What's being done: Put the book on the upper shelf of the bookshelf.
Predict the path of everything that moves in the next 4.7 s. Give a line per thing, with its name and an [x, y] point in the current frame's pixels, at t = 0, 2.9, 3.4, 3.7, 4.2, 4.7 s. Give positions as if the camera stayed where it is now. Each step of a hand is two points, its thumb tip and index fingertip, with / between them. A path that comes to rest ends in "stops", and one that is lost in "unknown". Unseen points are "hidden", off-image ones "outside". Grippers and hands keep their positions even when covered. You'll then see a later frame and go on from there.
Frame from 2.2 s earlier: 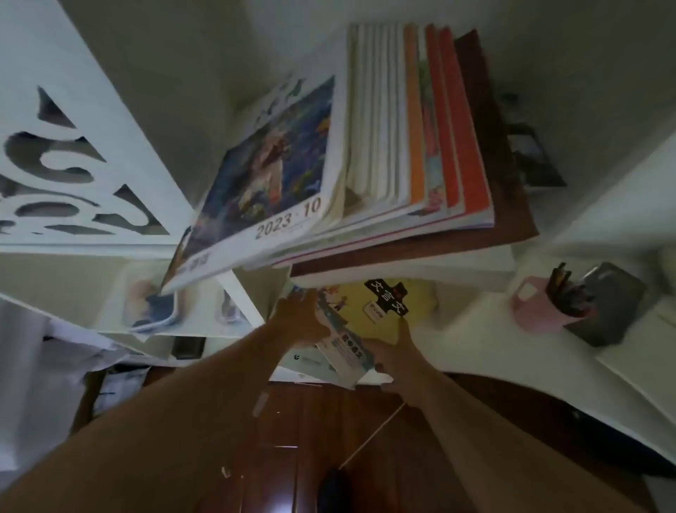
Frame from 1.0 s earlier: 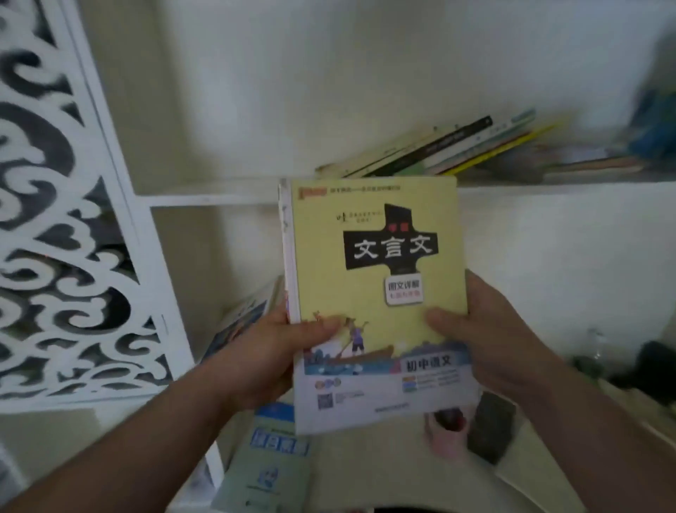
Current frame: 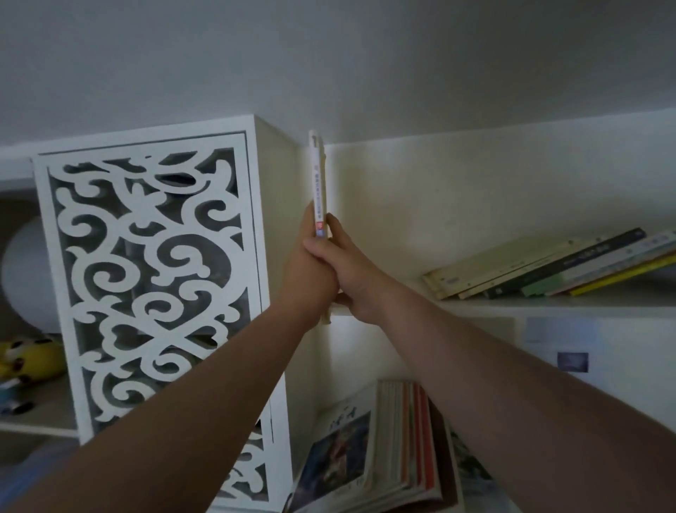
yellow Chinese textbook: [319, 217] [259, 216] stops
blue and pale green exam book: hidden outside [339, 234] [326, 200] [293, 226] [281, 210]
left hand: [339, 238]/[327, 206] outside/[549, 507] [296, 266]/[301, 243] [306, 251]/[295, 220] [307, 261]/[300, 229] [284, 265]/[273, 237]
right hand: [303, 239]/[308, 215] outside [391, 261]/[384, 219] [359, 219]/[356, 211] [322, 230]/[319, 245] [287, 221]/[288, 208]

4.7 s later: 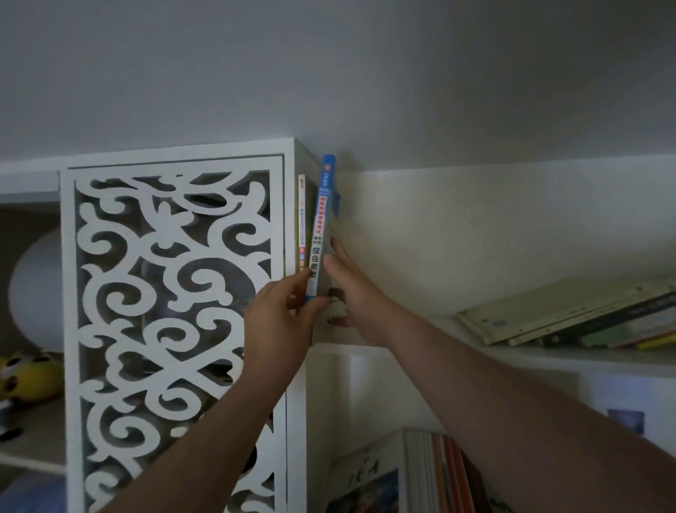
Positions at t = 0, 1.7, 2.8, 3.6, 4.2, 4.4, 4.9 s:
yellow Chinese textbook: [303, 235] [312, 254] [255, 211] [330, 242] [325, 251] [324, 255] [407, 330]
blue and pale green exam book: [321, 238] [337, 246] hidden [320, 295] stops
left hand: [321, 297]/[310, 266] [319, 269]/[307, 241] [172, 121]/[191, 121] [319, 234]/[305, 227] [310, 279]/[314, 253] [310, 292]/[313, 267] outside
right hand: [326, 250]/[325, 235] [327, 308]/[338, 242] [342, 256]/[332, 268] [321, 332]/[331, 264] [305, 313]/[328, 265] [322, 337]/[317, 300] outside

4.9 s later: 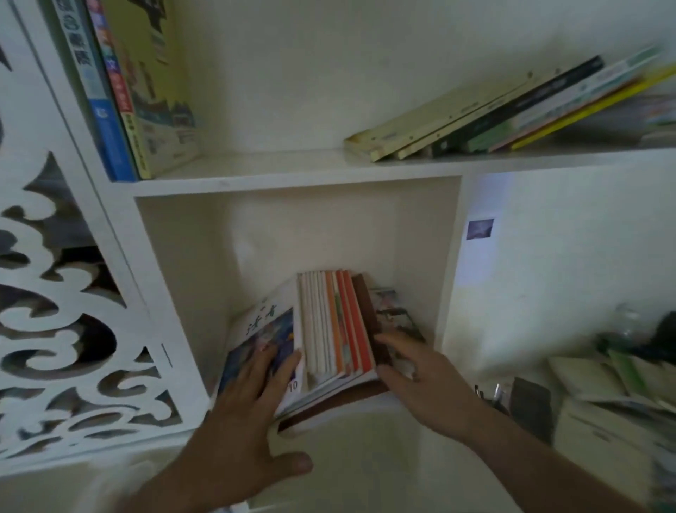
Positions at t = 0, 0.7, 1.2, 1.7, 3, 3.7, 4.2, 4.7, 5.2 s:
yellow Chinese textbook: [148, 74] [148, 74] [148, 74] [148, 74] [104, 12] [110, 2] outside outside outside
bunch of cream and black-spined books: [470, 116] [470, 116] [470, 116] [470, 116] [470, 116] [470, 116] [470, 116] [470, 116] [511, 99]
white magazine with blue cover picture: [264, 344] [263, 332] [281, 337] [336, 347] [264, 316] stops
left hand: [317, 449]/[298, 351] [276, 351]/[290, 355] [316, 391]/[313, 341] [343, 316]/[357, 294] outside [106, 21]/outside [126, 32]/outside [186, 30]/outside [496, 149]/[472, 80]
right hand: [376, 362]/[364, 334] [331, 345]/[309, 326] [322, 344]/[308, 341] [323, 339]/[335, 309] [133, 163]/[136, 52] [121, 163]/[111, 37] [147, 146]/[120, 23] [246, 112]/[246, 60] [527, 124]/[549, 82]

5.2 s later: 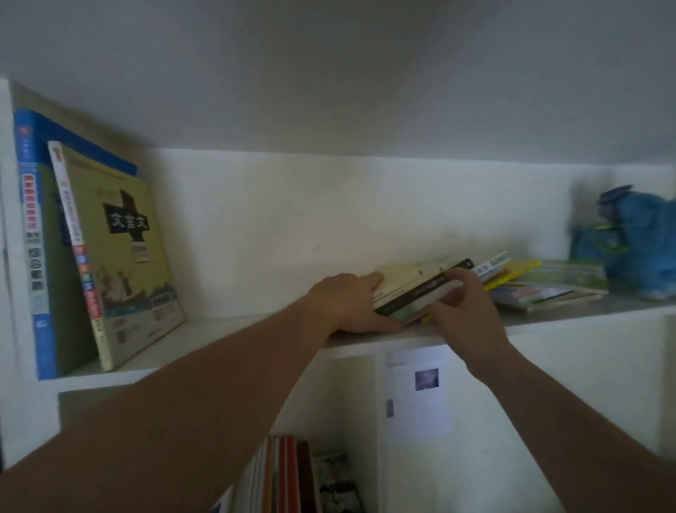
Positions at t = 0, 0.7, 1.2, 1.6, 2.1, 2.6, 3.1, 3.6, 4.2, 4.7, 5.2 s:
bunch of cream and black-spined books: [414, 286] [370, 248] [143, 251] [135, 266] [146, 261] [141, 266] stops
bunch of green-white and yellow books: [493, 273] [493, 273] [493, 273] [493, 273] [493, 273] [493, 273] [474, 281] [410, 225] [147, 240] [128, 258] [146, 255]
left hand: [406, 327]/[387, 267] [344, 280]/[340, 234] [162, 298]/[105, 243] [132, 315]/[65, 237] [133, 341]/[83, 243] [299, 323]/[298, 250] [455, 300]/[461, 251] [396, 258]/[375, 222] [175, 274]/[121, 214] [164, 315]/[114, 238] [174, 324]/[128, 247]
right hand: [428, 307]/[438, 277] [349, 245]/[376, 233] [110, 276]/[129, 249] [111, 304]/[122, 253] [110, 296]/[128, 235] [307, 290]/[297, 275] [477, 291]/[483, 286] [385, 251]/[400, 229] [147, 263]/[163, 240] [148, 271]/[159, 281] [158, 277]/[184, 256]

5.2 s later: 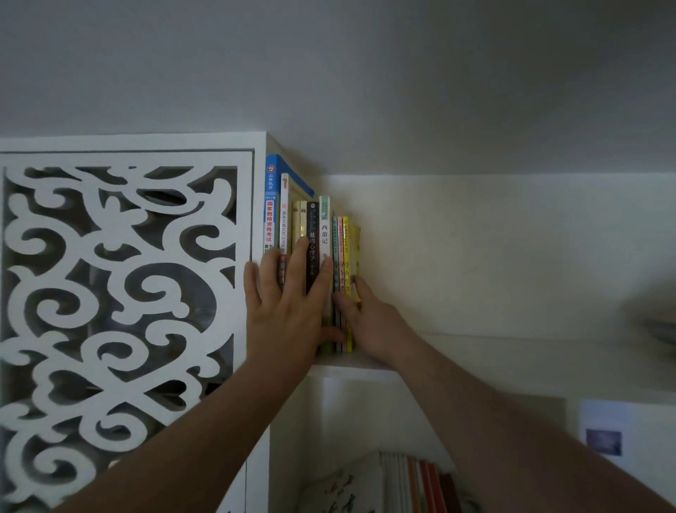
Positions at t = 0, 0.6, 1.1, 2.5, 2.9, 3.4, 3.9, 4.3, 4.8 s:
bunch of green-white and yellow books: [339, 270] [348, 242] stops
stack of thin colorful books: [663, 330] [663, 330] [663, 330] outside outside outside outside outside outside
left hand: [347, 333]/[317, 262] [397, 341]/[388, 287] outside outside outside outside outside outside outside
right hand: [335, 289]/[348, 271] [392, 334]/[390, 318] outside outside outside outside outside outside outside

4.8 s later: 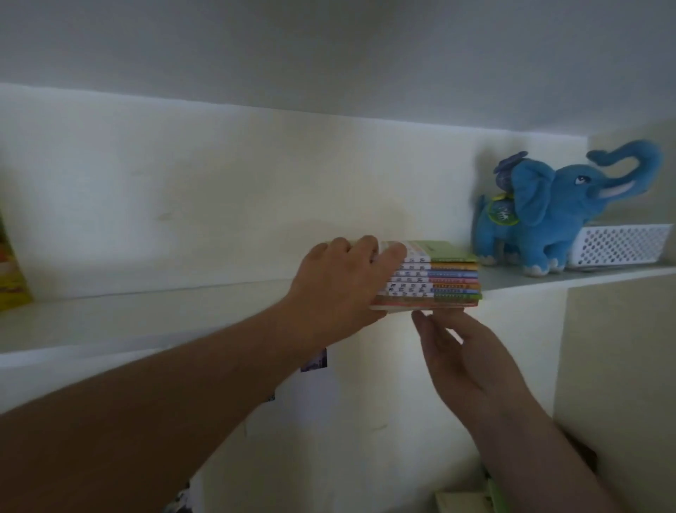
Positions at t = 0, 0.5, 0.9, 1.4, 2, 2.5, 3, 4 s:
stack of thin colorful books: [417, 277] [295, 222] [19, 218] outside outside outside outside [2, 218]
left hand: [397, 303]/[390, 244] [279, 287]/[238, 210] [11, 257]/outside outside outside [9, 237]/[12, 184] outside outside
right hand: [429, 310]/[427, 294] [265, 297]/[316, 235] outside/[46, 210] outside outside/[10, 234] outside/[17, 283] outside outside

